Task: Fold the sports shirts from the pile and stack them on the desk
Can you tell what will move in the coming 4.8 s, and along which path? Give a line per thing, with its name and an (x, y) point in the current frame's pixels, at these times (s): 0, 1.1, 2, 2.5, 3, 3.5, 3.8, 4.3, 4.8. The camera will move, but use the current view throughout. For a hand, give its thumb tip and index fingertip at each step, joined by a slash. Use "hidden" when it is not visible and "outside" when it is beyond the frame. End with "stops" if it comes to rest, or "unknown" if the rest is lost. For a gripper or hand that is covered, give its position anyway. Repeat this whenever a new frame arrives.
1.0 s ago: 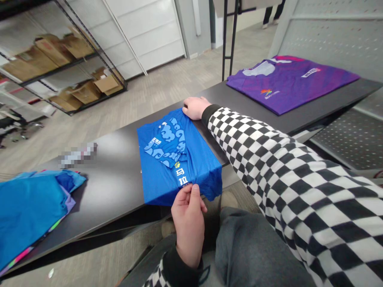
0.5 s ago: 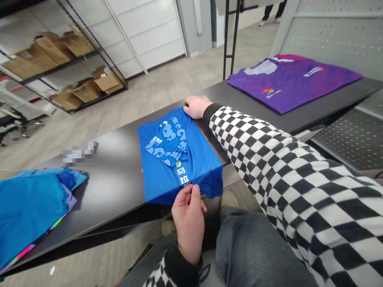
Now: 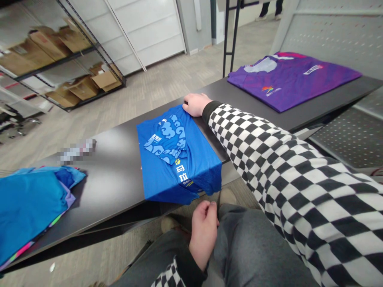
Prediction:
blue Yantai Marathon sports shirt: (178, 156) (180, 160) (180, 160) (182, 168) (188, 166) (187, 177) (180, 203) (171, 274) (184, 255)
right hand: (184, 105)/(185, 106) (181, 105)/(186, 105) (224, 183)/(226, 171) (219, 176)/(220, 169) (213, 198)/(214, 191) (217, 207)/(218, 201) (218, 212)/(216, 201) outside/(224, 224) outside

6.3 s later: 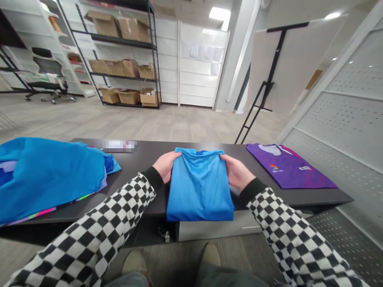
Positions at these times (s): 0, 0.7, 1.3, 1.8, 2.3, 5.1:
blue Yantai Marathon sports shirt: (200, 185) (198, 179) (198, 179) (199, 180) (199, 180) (194, 191)
left hand: (185, 153)/(186, 153) (180, 149)/(184, 147) (177, 152)/(177, 145) (184, 154)/(183, 144) (186, 162)/(182, 153) (176, 217)/(181, 210)
right hand: (218, 156)/(214, 157) (213, 149)/(208, 149) (209, 151)/(209, 149) (209, 151)/(207, 143) (203, 164)/(203, 155) unknown

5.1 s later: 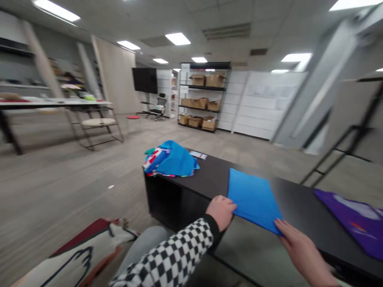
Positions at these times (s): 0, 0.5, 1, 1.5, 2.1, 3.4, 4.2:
blue Yantai Marathon sports shirt: (254, 199) (265, 228) (249, 246) (243, 203) (245, 199) (287, 203) (291, 202)
left hand: (233, 213)/(237, 211) (236, 216)/(241, 219) (236, 183)/(231, 186) (233, 171)/(228, 172) (227, 162)/(226, 163) (217, 174)/(218, 177) (217, 173)/(218, 176)

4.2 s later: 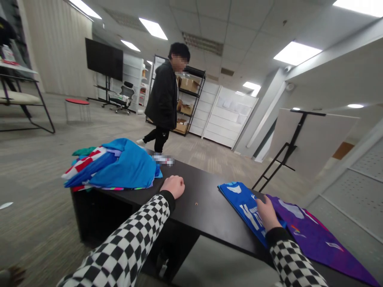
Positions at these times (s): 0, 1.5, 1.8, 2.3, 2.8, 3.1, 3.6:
blue Yantai Marathon sports shirt: (248, 209) (256, 207) (259, 214) (259, 221) (292, 267) outside (356, 199)
left hand: (181, 183)/(183, 187) (182, 180)/(181, 184) (206, 200)/(209, 196) (252, 248)/(257, 249) outside outside (371, 175)/(353, 177)
right hand: (258, 198)/(264, 193) (268, 236)/(267, 223) (271, 255)/(269, 233) (295, 272)/(281, 251) outside outside outside

